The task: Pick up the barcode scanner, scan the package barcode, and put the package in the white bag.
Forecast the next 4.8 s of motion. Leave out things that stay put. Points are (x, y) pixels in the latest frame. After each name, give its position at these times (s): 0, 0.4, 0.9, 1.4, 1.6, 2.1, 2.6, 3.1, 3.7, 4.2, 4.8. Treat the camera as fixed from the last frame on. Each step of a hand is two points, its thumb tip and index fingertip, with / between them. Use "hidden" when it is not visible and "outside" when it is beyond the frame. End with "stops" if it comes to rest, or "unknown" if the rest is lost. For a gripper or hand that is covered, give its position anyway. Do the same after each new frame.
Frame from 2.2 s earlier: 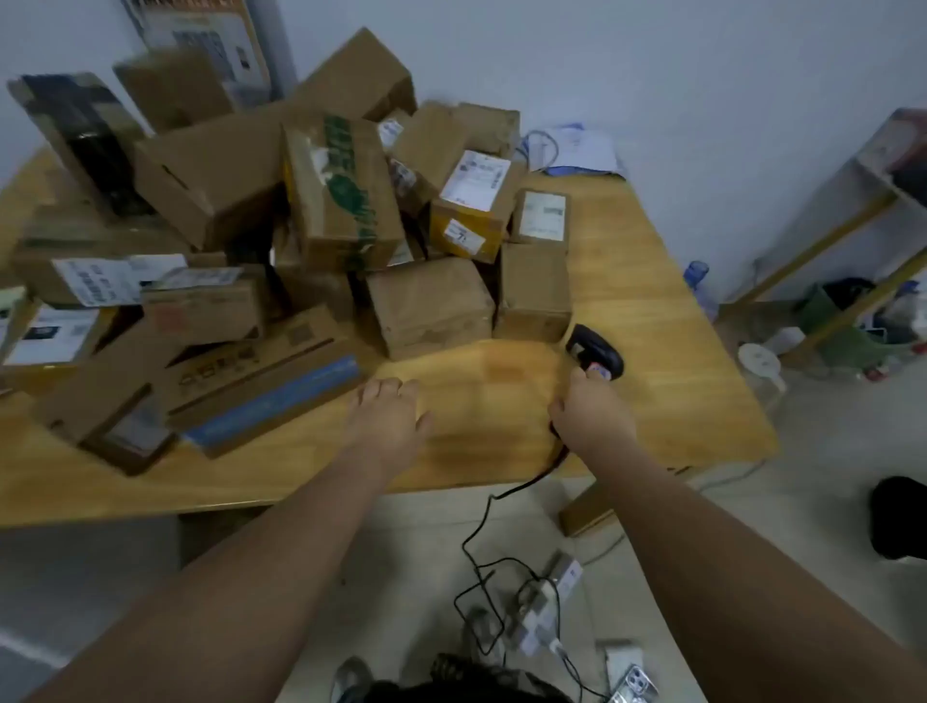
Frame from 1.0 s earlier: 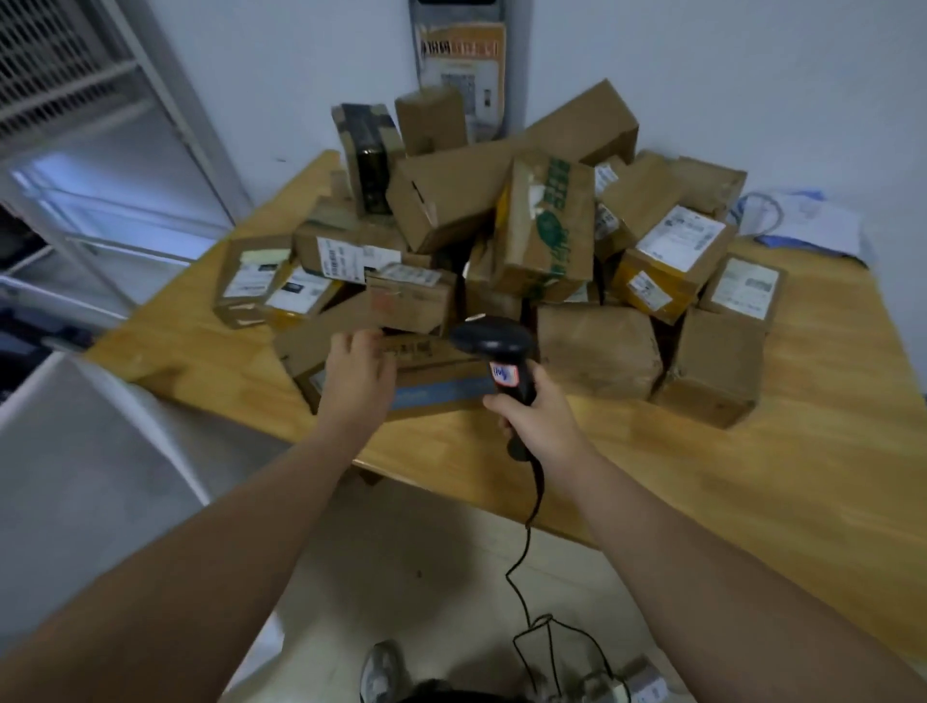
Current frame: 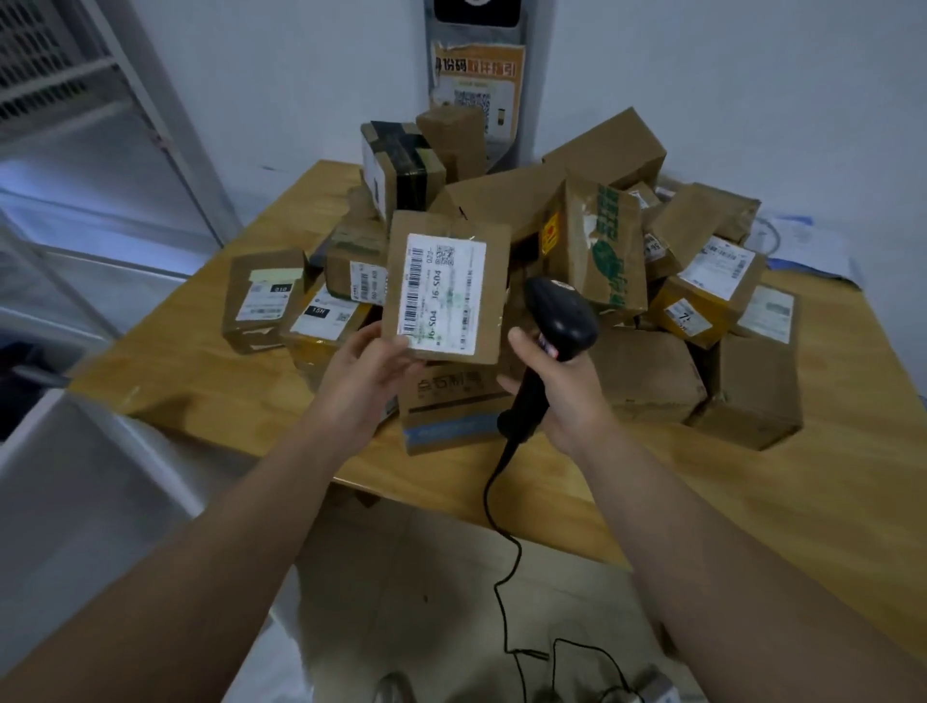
black barcode scanner: (550, 336) (545, 358) (534, 370) (473, 387) (472, 394) (462, 382) (449, 398) (451, 398) (396, 404) (227, 571) (242, 568)
small cardboard box with white label: (446, 287) (448, 371) (425, 345) (391, 337) (384, 335) (371, 327) (370, 325) (367, 325) (282, 381) (62, 641) (202, 578)
left hand: (407, 344)/(404, 324) (395, 338)/(383, 320) (408, 374)/(360, 319) (380, 361)/(336, 300) (379, 361)/(334, 294) (379, 353)/(328, 282) (377, 346)/(325, 289) (381, 349)/(330, 292) (309, 403)/(236, 367) (119, 638)/(37, 641) (238, 589)/(195, 573)
right hand: (507, 337)/(516, 322) (493, 369)/(492, 344) (500, 382)/(508, 401) (447, 400)/(448, 427) (450, 414)/(447, 434) (440, 404)/(438, 425) (431, 424)/(427, 444) (428, 418)/(426, 433) (368, 428)/(376, 450) (216, 617)/(216, 627) (241, 589)/(240, 534)

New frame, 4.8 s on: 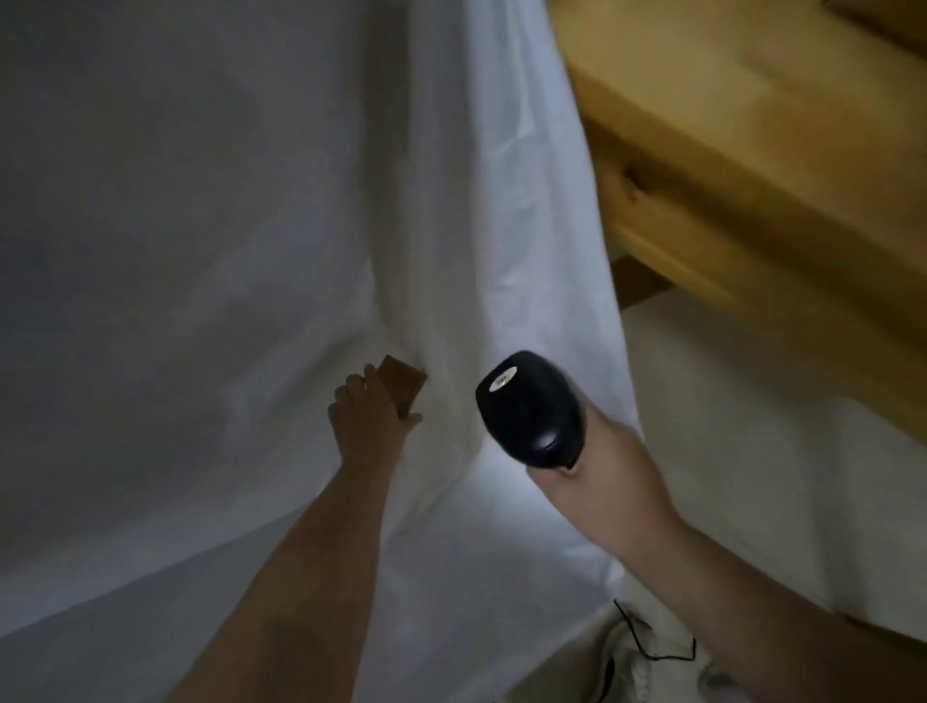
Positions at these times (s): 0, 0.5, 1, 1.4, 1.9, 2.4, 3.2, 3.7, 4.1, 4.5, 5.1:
black barcode scanner: (530, 412) (557, 406) outside hidden hidden hidden hidden hidden hidden hidden outside
plain oblong cardboard box with large white label: outside outside outside outside hidden hidden hidden hidden hidden outside (523, 402)
left hand: (424, 410)/(366, 367) (422, 355)/(389, 315) outside outside unknown
right hand: (522, 447)/(534, 351) (554, 455)/(567, 408) outside unknown

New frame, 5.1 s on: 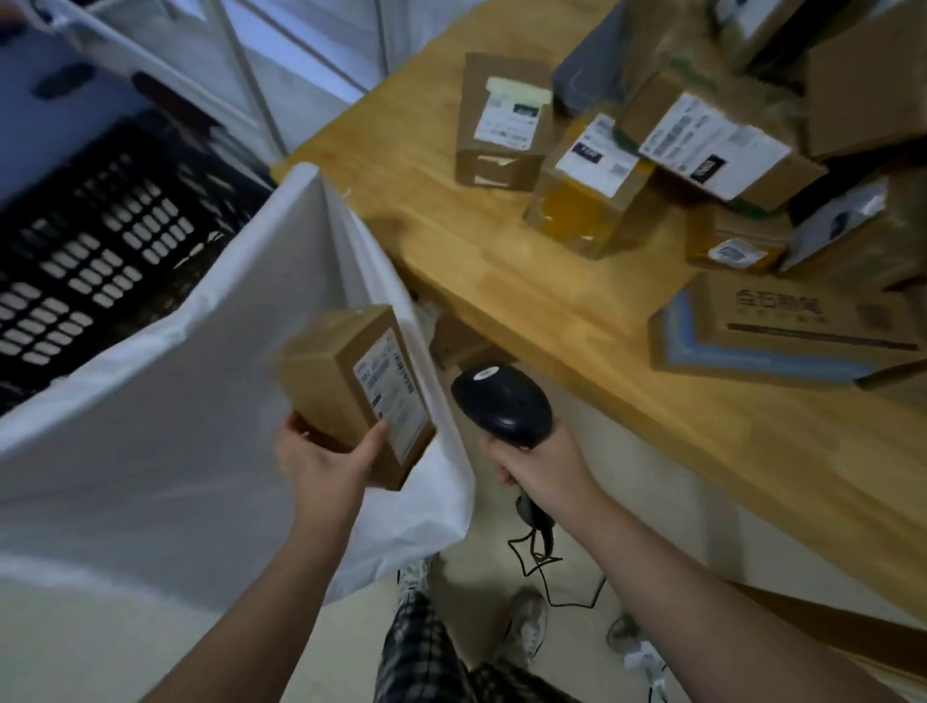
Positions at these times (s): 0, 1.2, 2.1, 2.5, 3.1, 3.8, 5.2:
black barcode scanner: (505, 412) (386, 416) (704, 342) outside outside outside (920, 324)
plain oblong cardboard box with large white label: (358, 394) (355, 417) hidden hidden hidden hidden hidden
cardboard box with blue tape: (789, 328) (789, 328) (789, 328) (840, 324) (812, 305) (844, 274) (720, 252)
left hand: (387, 420)/(332, 400) (350, 430)/(328, 410) (595, 315)/(605, 262) (795, 343)/(808, 271) (702, 340)/(764, 246) (842, 288)/(780, 173) (724, 286)/(680, 235)
right hand: (482, 444)/(491, 453) (384, 434)/(391, 422) (662, 374)/(681, 388) (874, 412)/(872, 436) outside/(922, 360) (925, 343)/outside (872, 316)/(861, 340)

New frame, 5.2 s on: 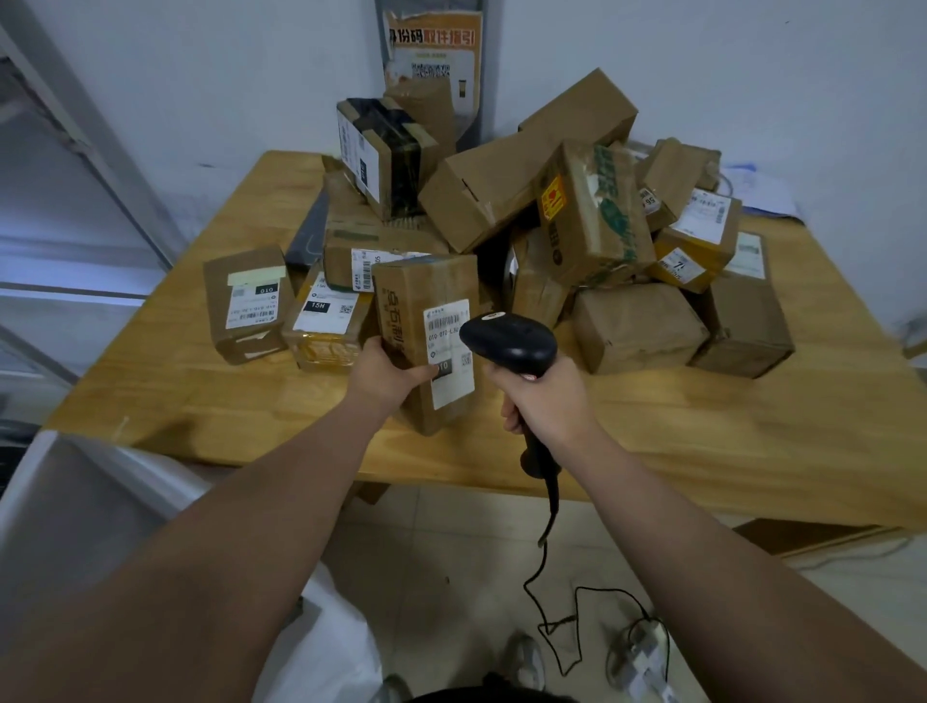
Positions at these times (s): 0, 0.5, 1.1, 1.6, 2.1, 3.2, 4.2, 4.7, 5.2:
black barcode scanner: (514, 357) (519, 361) (521, 371) (513, 377) (367, 486) (274, 522) (367, 441) (558, 314) (673, 227)
cardboard box with blue tape: (430, 341) (424, 340) (424, 340) (427, 341) (251, 499) (240, 609) (180, 670) hidden hidden
left hand: (437, 366)/(399, 341) (429, 366)/(402, 344) (429, 366)/(405, 344) (435, 367)/(407, 347) (304, 539)/(246, 532) (239, 564)/(213, 586) (248, 477)/(244, 443) (459, 322)/(446, 281) (605, 207)/(546, 228)
right hand: (487, 364)/(494, 380) (498, 375)/(505, 400) (500, 388)/(507, 403) (489, 394)/(498, 413) (350, 522)/(360, 530) (276, 550)/(264, 537) (337, 470)/(371, 430) (522, 317)/(551, 299) (640, 224)/(665, 210)

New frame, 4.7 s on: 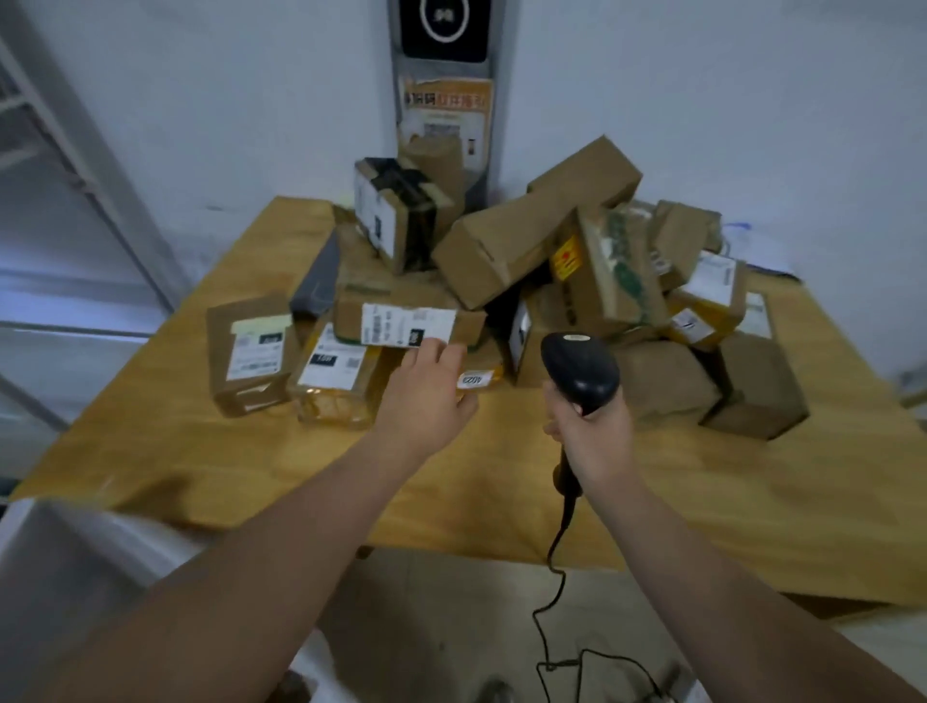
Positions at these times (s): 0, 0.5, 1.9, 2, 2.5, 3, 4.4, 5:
black barcode scanner: (579, 381) (691, 295) (621, 374) (601, 373) (586, 370) (560, 396) (514, 427) (261, 662)
cardboard box with green-printed tape: (608, 271) (608, 266) (516, 389) (503, 424) (480, 388) (482, 396) (444, 423) outside
left hand: (477, 387)/(462, 342) (623, 274)/(560, 288) (499, 377)/(460, 316) (516, 405)/(480, 338) (491, 382)/(428, 364) (478, 395)/(444, 380) (432, 429)/(398, 411) outside
right hand: (543, 383)/(571, 364) (658, 291)/(681, 277) (571, 386)/(578, 366) (561, 409)/(561, 375) (551, 382)/(558, 366) (531, 409)/(538, 419) (487, 449)/(498, 471) outside

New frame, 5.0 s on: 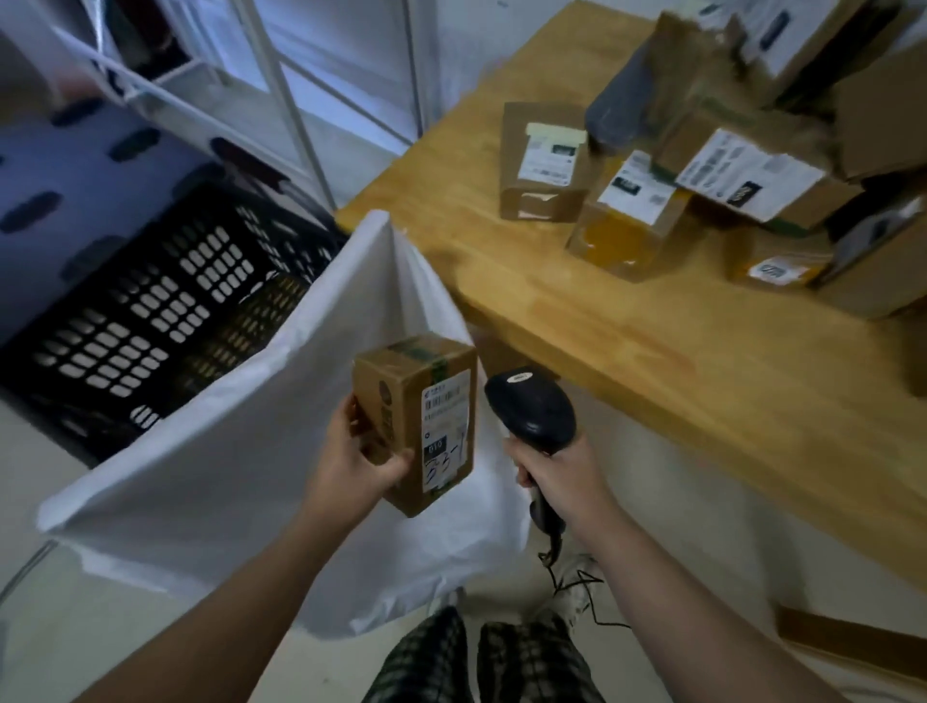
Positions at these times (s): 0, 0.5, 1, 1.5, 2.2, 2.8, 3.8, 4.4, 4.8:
black barcode scanner: (532, 417) (456, 449) (457, 439) (439, 444) (702, 377) outside outside outside outside
cardboard box with green-printed tape: (417, 420) (381, 446) (431, 406) (428, 419) (428, 419) hidden hidden hidden hidden
long brown cardboard box: (884, 116) (884, 116) (884, 116) (884, 116) (884, 116) (884, 116) outside outside outside
left hand: (419, 453)/(383, 394) (404, 457)/(358, 434) (426, 405)/(415, 404) (405, 428)/(398, 427) (591, 353)/(599, 319) outside outside outside outside
right hand: (504, 446)/(515, 456) (441, 474)/(452, 451) (452, 453)/(463, 441) (435, 463)/(446, 448) (670, 407)/(693, 410) outside outside outside outside

